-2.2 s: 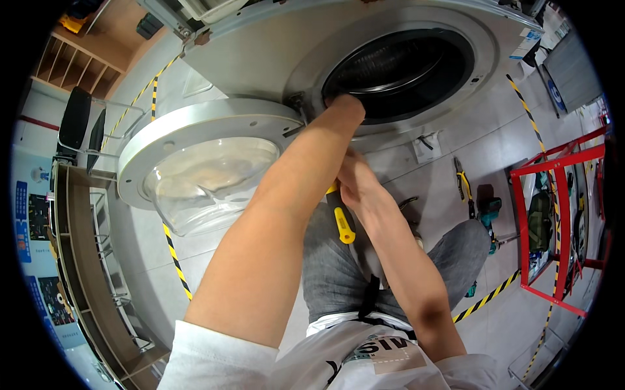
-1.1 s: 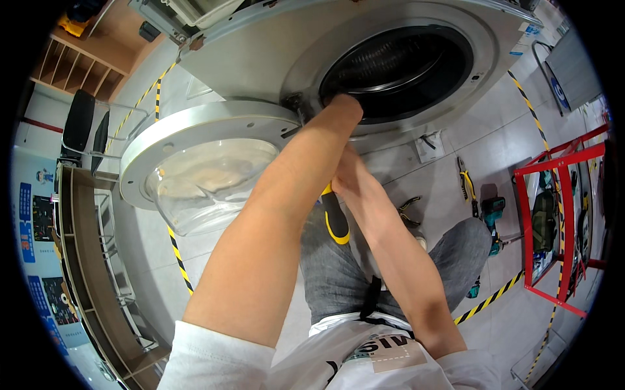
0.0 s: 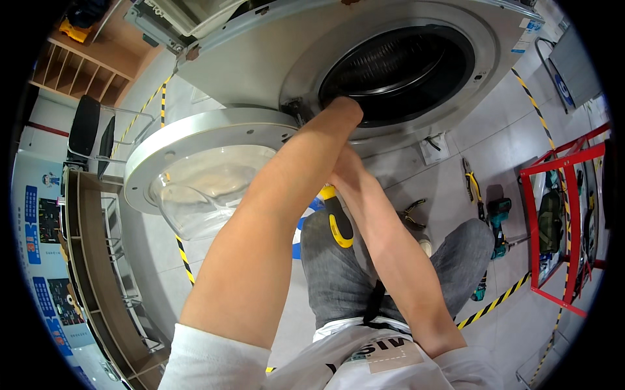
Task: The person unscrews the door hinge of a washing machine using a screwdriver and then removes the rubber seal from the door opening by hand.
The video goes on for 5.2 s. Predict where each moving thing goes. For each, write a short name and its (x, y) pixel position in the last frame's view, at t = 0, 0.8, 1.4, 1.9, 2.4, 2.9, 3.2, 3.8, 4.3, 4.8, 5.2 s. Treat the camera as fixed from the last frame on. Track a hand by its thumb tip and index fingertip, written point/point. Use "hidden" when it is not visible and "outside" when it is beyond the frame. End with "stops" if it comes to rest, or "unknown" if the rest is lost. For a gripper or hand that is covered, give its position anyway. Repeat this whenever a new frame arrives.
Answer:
yellow and black screwdriver: (327, 191) (321, 193) (336, 208) (368, 235) (323, 225) (337, 231) (349, 225) (329, 223) stops
left hand: (342, 126)/(343, 123) (341, 128)/(338, 122) (331, 136)/(333, 129) (373, 162)/(368, 151) (325, 226)/(329, 240) (339, 228)/(338, 243) (351, 225)/(348, 240) (330, 226)/(334, 246) (327, 224)/(334, 244) (322, 224)/(331, 249) (322, 225)/(333, 241)
right hand: (314, 130)/(306, 127) (306, 129)/(297, 127) (315, 151)/(310, 154) (353, 178)/(347, 184) (332, 200)/(322, 207) (382, 248)/(388, 239) (385, 244)/(386, 240) (345, 164)/(335, 165) (340, 168)/(330, 170) (336, 167)/(328, 170) (328, 165)/(322, 169)

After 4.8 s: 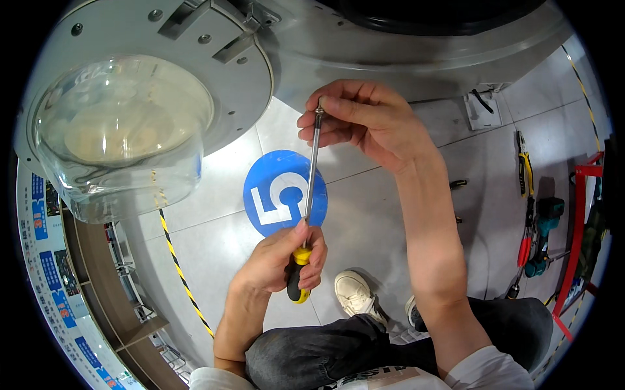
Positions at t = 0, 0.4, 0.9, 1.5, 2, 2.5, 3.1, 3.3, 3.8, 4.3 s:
yellow and black screwdriver: (308, 213) (306, 208) (307, 182) (301, 146) (288, 144) (304, 145) (296, 149) (292, 150) stops
small metal screw: (319, 107) (310, 108) (293, 58) (269, 33) (269, 28) (269, 27) (271, 27) (269, 30) (267, 33) (270, 28)
left hand: (297, 214)/(311, 261) (299, 215)/(317, 245) (303, 187)/(321, 202) (297, 140)/(319, 153) (285, 136)/(308, 148) (289, 164)/(328, 158) (285, 184)/(325, 179) (279, 186)/(322, 180) (278, 191)/(319, 185) (276, 189)/(313, 179)
right hand: (329, 99)/(313, 107) (315, 96)/(305, 105) (305, 64)/(289, 68) (274, 41)/(273, 41) (275, 37)/(273, 36) (269, 35)/(271, 34) outside (270, 12)/outside (250, 13)/(274, 2) (241, 8)/(275, 11)

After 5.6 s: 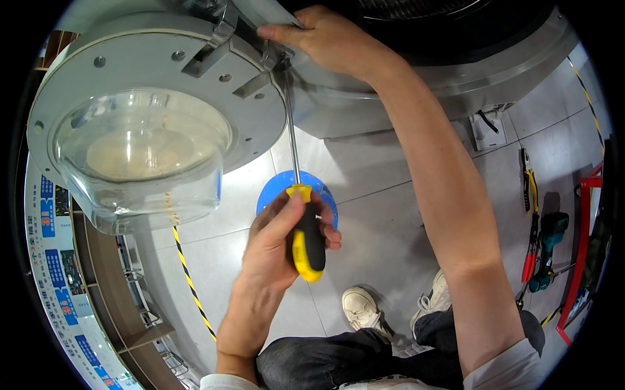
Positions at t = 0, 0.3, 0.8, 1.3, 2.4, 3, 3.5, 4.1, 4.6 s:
yellow and black screwdriver: (297, 178) (302, 180) (287, 180) (284, 180) (293, 179) (316, 175) (302, 175) (301, 178) (311, 178)
left hand: (298, 190)/(315, 195) (287, 175)/(323, 180) (273, 152)/(300, 177) (276, 137)/(300, 154) (286, 100)/(290, 112) (292, 82)/(298, 87) (288, 83)/(294, 91) (286, 92)/(302, 95) (290, 117)/(304, 115)
right hand: (259, 41)/(291, 44) (258, 41)/(291, 45) (260, 38)/(292, 45) (258, 43)/(294, 47) (258, 41)/(290, 42) (259, 39)/(290, 41) (321, 74)/(340, 56) (305, 255)/(302, 228) (337, 231)/(326, 220)

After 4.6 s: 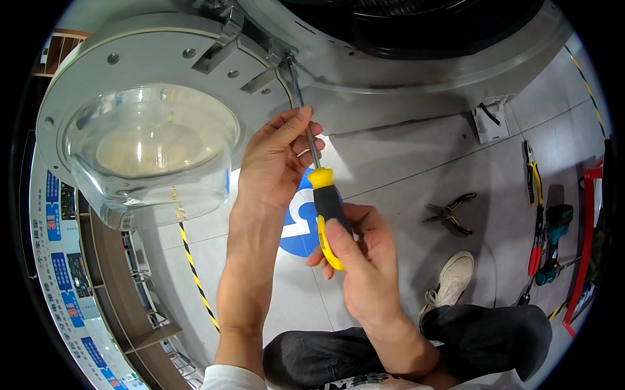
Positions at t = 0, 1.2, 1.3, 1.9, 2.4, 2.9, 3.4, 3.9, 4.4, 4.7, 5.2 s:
yellow and black screwdriver: (318, 170) (326, 167) (330, 167) (328, 167) (324, 169) (313, 172) (306, 172) (314, 170) (310, 172) (307, 174) (300, 174)
left hand: (297, 111)/(311, 110) (307, 97)/(316, 104) (307, 97)/(313, 103) (309, 97)/(312, 109) (303, 95)/(321, 108) (292, 100)/(305, 112) (287, 102)/(303, 114) (294, 101)/(310, 109) (294, 91)/(304, 105) (288, 91)/(299, 107) (287, 87)/(303, 104)
right hand: (345, 220)/(334, 210) (363, 195)/(327, 200) (376, 194)/(326, 199) (333, 219)/(339, 211) (333, 202)/(330, 197) (318, 192)/(304, 196) (315, 194)/(304, 182) (321, 171)/(306, 177) (310, 139)/(294, 152) (296, 137)/(288, 145) (288, 132)/(288, 149)

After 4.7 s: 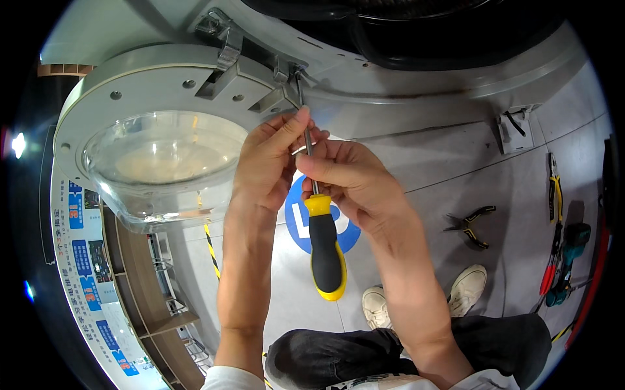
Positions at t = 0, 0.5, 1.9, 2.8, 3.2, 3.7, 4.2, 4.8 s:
yellow and black screwdriver: (316, 192) (310, 192) (324, 188) (328, 187) (316, 190) (314, 194) (316, 194) (323, 191)
left hand: (298, 108)/(312, 123) (298, 104)/(315, 120) (327, 257)/(338, 237) (333, 253)/(351, 235) (309, 251)/(348, 244) (301, 241)/(340, 239) (314, 226)/(346, 228) (344, 214)/(336, 216)
right hand: (305, 158)/(298, 165) (297, 152)/(298, 167) (297, 62)/(323, 41) (275, 63)/(319, 62) (271, 64)/(314, 64) (273, 65)/(322, 69) stops

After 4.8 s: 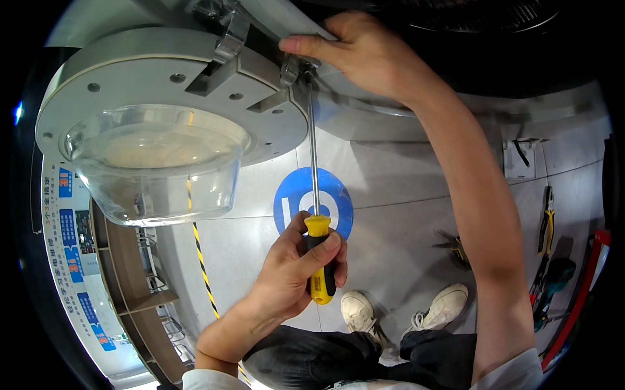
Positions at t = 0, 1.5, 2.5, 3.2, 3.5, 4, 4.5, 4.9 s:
left hand: (336, 234)/(326, 230) (312, 233)/(331, 260) (317, 200)/(332, 216) (321, 174)/(331, 179) (324, 167)/(314, 177) (317, 159)/(314, 182) (299, 154)/(339, 161) (301, 149)/(316, 162)
right hand: (282, 55)/(333, 67) (286, 51)/(365, 89) (286, 52)/(345, 70) (287, 53)/(325, 61) (287, 56)/(332, 61) stops

